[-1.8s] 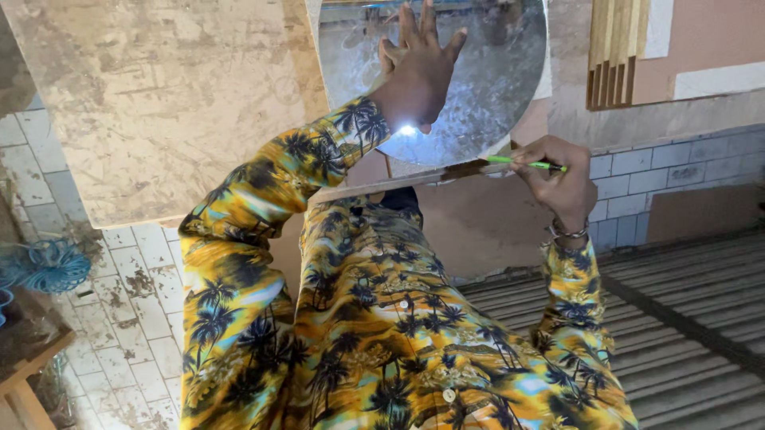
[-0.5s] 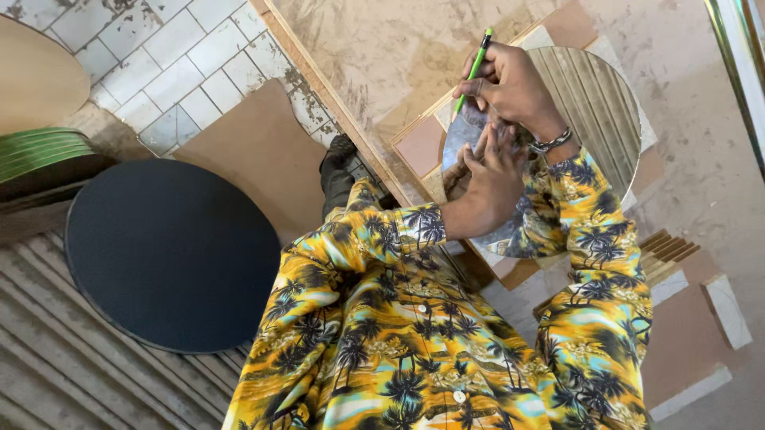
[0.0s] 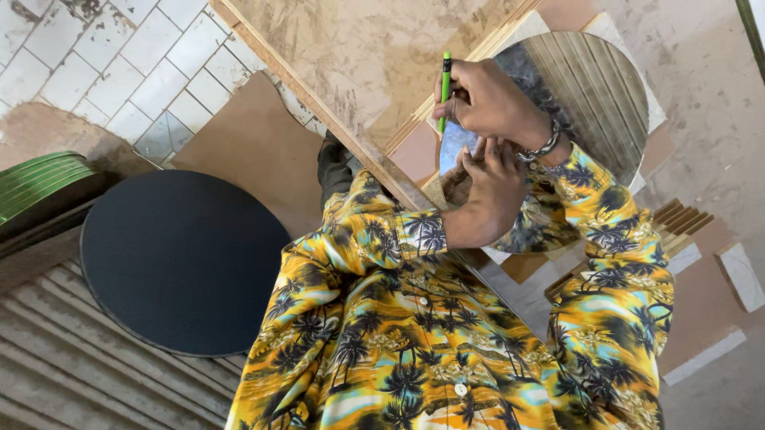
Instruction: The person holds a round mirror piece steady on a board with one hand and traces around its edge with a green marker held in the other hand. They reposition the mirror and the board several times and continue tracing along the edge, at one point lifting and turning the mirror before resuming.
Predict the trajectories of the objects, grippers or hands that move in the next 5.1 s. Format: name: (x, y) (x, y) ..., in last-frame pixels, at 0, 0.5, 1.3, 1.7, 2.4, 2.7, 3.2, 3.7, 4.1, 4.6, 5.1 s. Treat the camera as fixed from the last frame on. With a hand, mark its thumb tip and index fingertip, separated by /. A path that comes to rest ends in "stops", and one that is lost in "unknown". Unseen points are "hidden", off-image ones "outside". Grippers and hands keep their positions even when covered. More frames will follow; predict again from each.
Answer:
green pencil: (445, 93) (528, 26) (609, 5) (732, 71) (583, 254) (567, 243) (570, 250) (577, 291) (658, 410) (687, 386) (682, 390)
round frameless mirror: (544, 142) (544, 142) (544, 142) (544, 142) (556, 172) (549, 173) (537, 177) (540, 230) (662, 367) (676, 341) (670, 330)
square brown board with four chipboard strips: (535, 140) (535, 140) (535, 140) (535, 140) (535, 140) (547, 165) (536, 165) (542, 214) (673, 370) (688, 343) (689, 338)
left hand: (519, 185)/(513, 147) (501, 180)/(521, 148) (506, 180)/(523, 143) (495, 183)/(526, 145) (450, 136)/(440, 108) (445, 156)/(443, 107) (449, 118)/(456, 76) (449, 174)/(470, 142) (594, 326)/(625, 299) (611, 315)/(630, 292) (609, 312)/(629, 288)
right hand: (443, 104)/(446, 95) (523, 19)/(530, 26) outside (735, 59)/(746, 64) (580, 235)/(583, 228) (562, 232)/(563, 234) (565, 236)/(573, 232) (567, 269)/(579, 261) (648, 385)/(657, 378) (675, 360)/(688, 355) (671, 364)/(679, 356)

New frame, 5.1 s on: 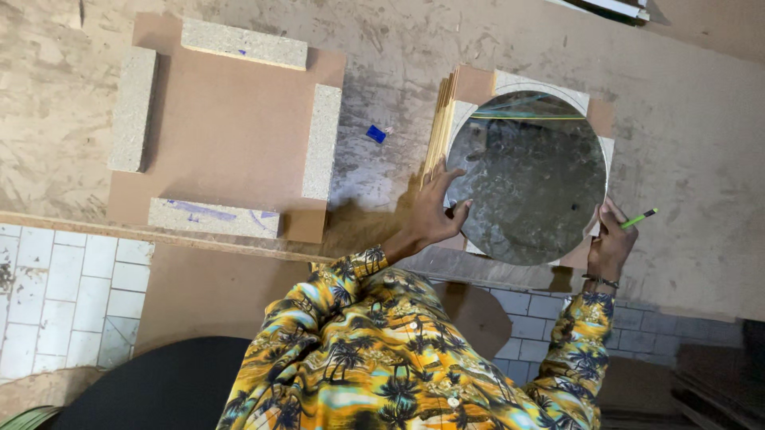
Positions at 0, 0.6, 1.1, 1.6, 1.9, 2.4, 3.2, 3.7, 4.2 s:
green pencil: (635, 221) (631, 193) (637, 192) (635, 147) (638, 147) (639, 145) hidden hidden (636, 210)
left hand: (467, 203)/(461, 170) (465, 192)/(453, 160) (423, 163)/(425, 145) (441, 123)/(456, 119) (456, 125)/(454, 108) (469, 135)/(459, 110) (445, 166)/(450, 141) (451, 158)/(450, 138) (460, 154)/(458, 125)
right hand: (604, 205)/(606, 193) (623, 183)/(606, 184) (624, 183)/(601, 181) (617, 144)/(594, 139) (629, 143)/(601, 137) (633, 145)/(605, 136) (616, 197)/(595, 189) (621, 203)/(600, 196) (629, 203)/(614, 198)

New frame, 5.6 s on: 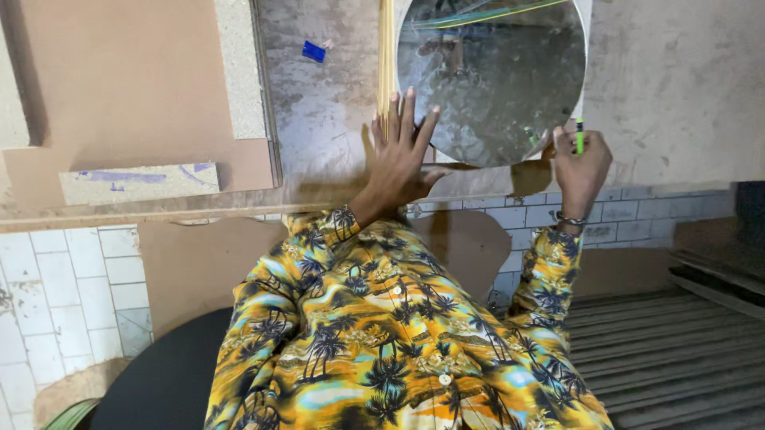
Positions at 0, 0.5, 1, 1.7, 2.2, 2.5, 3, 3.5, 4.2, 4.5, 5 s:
green pencil: (580, 137) (628, 105) (385, 83) (311, 104) (315, 110) (306, 107) (308, 97) (295, 104) (205, 21) outside outside
round frameless mirror: (490, 66) (506, 55) (201, 29) (164, 69) (167, 71) (162, 71) (162, 65) (152, 65) (168, 72) (165, 71) (157, 69)
left hand: (447, 175)/(432, 107) (360, 119)/(343, 89) (168, 162)/(90, 130) (120, 146)/(26, 101) (128, 191)/(71, 91) (114, 176)/(41, 83) (111, 171)/(38, 73) (109, 171)/(34, 83) (217, 192)/(215, 160) (216, 195)/(219, 165) (204, 206)/(211, 166)
right hand: (559, 131)/(572, 141) (593, 106)/(596, 120) (362, 97)/(363, 89) (284, 110)/(317, 116) (301, 110)/(309, 79) (295, 104)/(301, 73) (297, 97)/(301, 67) (281, 97)/(286, 63) (218, 27)/outside outside outside

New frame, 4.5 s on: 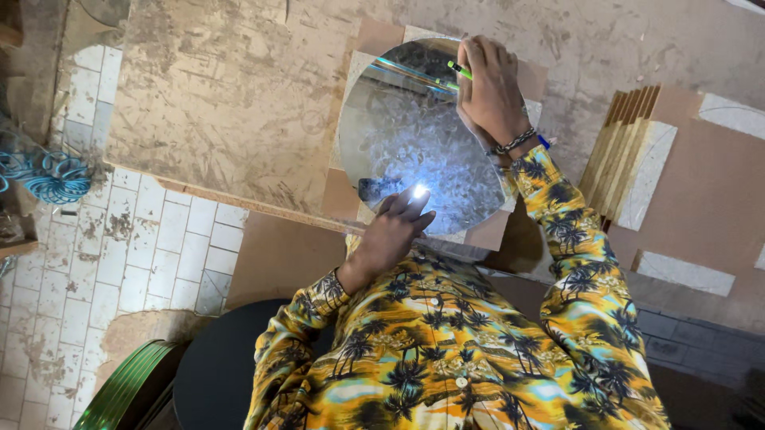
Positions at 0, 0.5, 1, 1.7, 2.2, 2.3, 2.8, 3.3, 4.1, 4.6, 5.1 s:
green pencil: (463, 72) (465, 70) (468, 59) (472, 19) (509, 95) (438, 98) (103, 114) outside outside outside outside
round frameless mirror: (430, 136) (431, 136) (431, 132) (443, 114) (455, 108) (449, 93) hidden hidden hidden hidden hidden
left hand: (418, 236)/(432, 214) (411, 244)/(432, 216) (419, 232)/(438, 203) (419, 205)/(447, 184) (430, 214)/(440, 193) (367, 213)/(376, 195) (123, 146)/(121, 132) outside outside outside outside
right hand: (464, 81)/(466, 41) (464, 74)/(464, 42) (463, 66)/(466, 46) (464, 26)/(474, 17) (467, 92)/(477, 40) (401, 121)/(418, 69) (88, 123)/(98, 131) (14, 16)/outside outside outside outside

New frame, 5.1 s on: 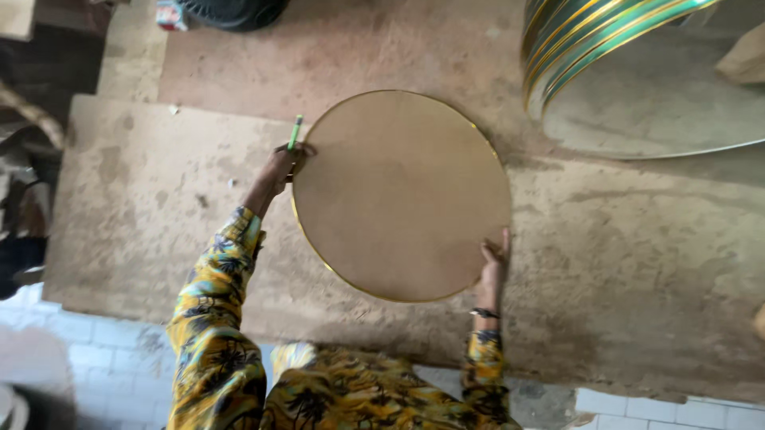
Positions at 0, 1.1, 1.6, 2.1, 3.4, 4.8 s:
green pencil: (295, 135) hidden (495, 78) (514, 126) (533, 3) (310, 272)
round gold-rimmed mirror with brown backing: (400, 196) (592, 173) (617, 171) (696, 130) (690, 87) (713, 87)
right hand: (484, 241)/(506, 226) outside/(752, 199) unknown

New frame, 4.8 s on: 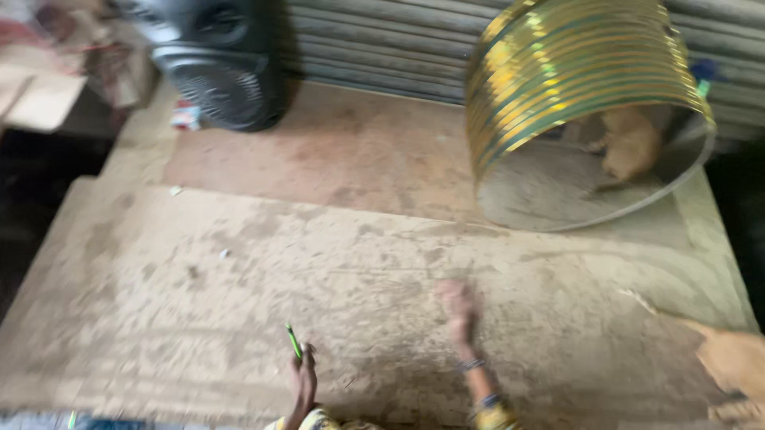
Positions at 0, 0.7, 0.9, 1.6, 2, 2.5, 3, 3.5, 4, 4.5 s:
green pencil: (294, 343) outside outside outside hidden hidden hidden hidden hidden hidden
left hand: (310, 334)/(318, 345) outside outside outside outside unknown
right hand: (464, 294)/(456, 298) outside outside outside unknown

